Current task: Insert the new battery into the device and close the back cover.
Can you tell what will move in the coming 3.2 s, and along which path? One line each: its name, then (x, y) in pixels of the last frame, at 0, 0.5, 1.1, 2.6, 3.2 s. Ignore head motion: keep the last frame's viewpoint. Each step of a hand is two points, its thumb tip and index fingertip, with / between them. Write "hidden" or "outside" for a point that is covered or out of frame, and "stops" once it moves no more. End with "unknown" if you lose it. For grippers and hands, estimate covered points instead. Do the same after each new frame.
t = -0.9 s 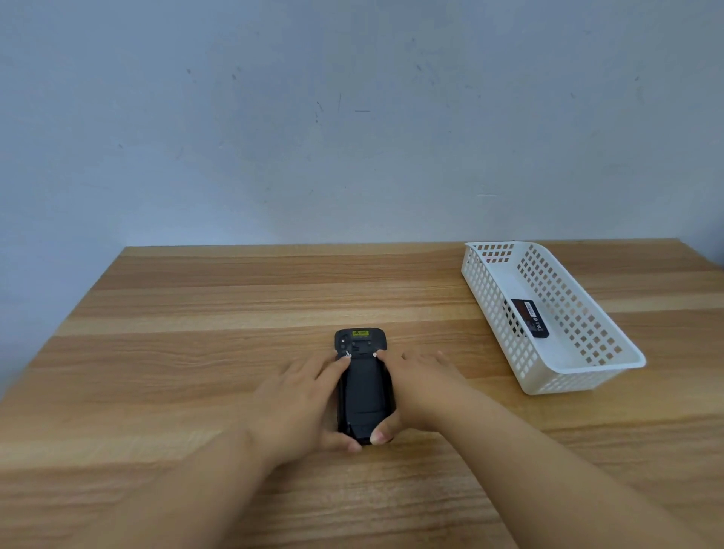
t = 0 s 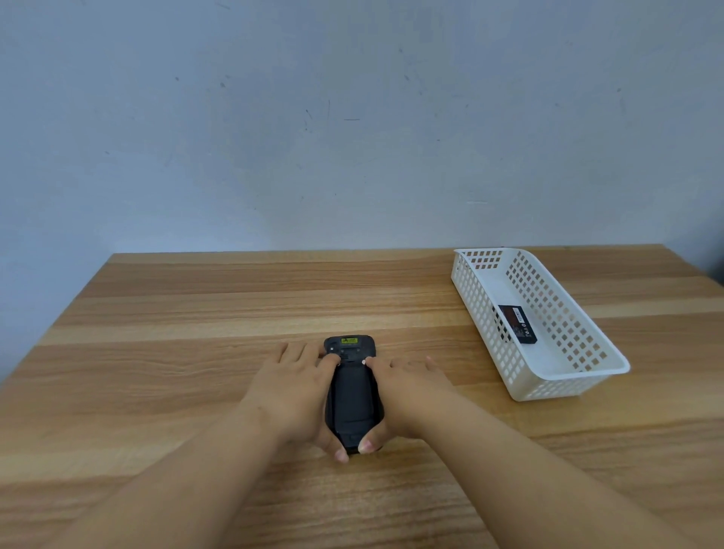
left hand: (350, 458)/(341, 349) (349, 460)/(338, 355) (350, 458)/(323, 369) (342, 465)/(320, 381) (340, 446)/(326, 397)
right hand: (359, 449)/(366, 357) (358, 450)/(366, 358) (357, 444)/(380, 360) (384, 455)/(382, 381) (379, 431)/(392, 372)

